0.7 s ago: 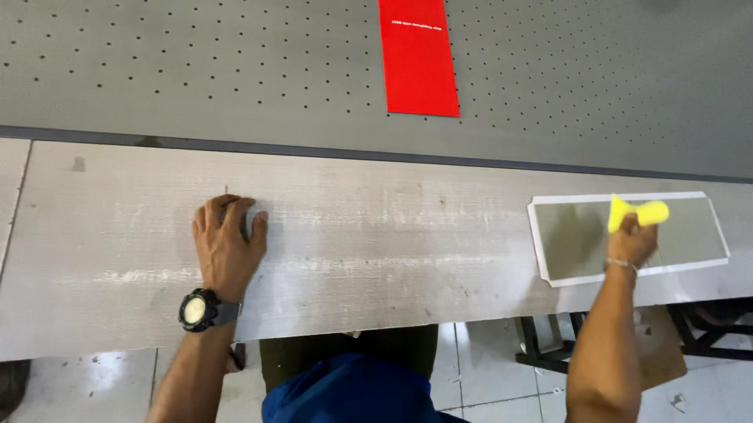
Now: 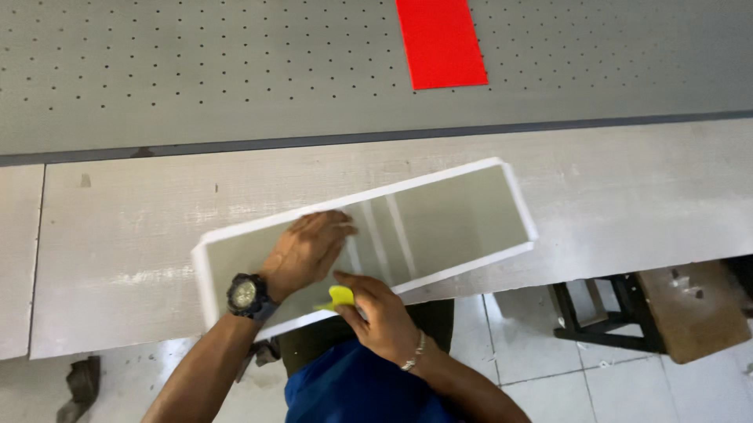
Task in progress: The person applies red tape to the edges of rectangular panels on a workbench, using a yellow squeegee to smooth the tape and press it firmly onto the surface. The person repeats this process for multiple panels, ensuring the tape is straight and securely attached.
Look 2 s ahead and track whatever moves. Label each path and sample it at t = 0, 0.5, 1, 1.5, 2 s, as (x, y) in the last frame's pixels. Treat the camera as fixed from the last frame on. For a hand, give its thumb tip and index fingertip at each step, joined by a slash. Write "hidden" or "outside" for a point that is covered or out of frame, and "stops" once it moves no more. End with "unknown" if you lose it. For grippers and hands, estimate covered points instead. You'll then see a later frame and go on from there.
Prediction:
yellow squeegee: (338, 297) (553, 268) (530, 246) (451, 226) (466, 247)
grey panel with white edges: (367, 244) (326, 266) (318, 272) (325, 280) (323, 273)
left hand: (345, 240)/(350, 233) (383, 241)/(383, 231) (469, 209)/(509, 190) (480, 194)/(488, 198) (477, 184)/(475, 191)
right hand: (341, 301)/(341, 281) (548, 269)/(554, 267) (519, 243)/(523, 246) (460, 228)/(457, 222) (473, 255)/(467, 246)

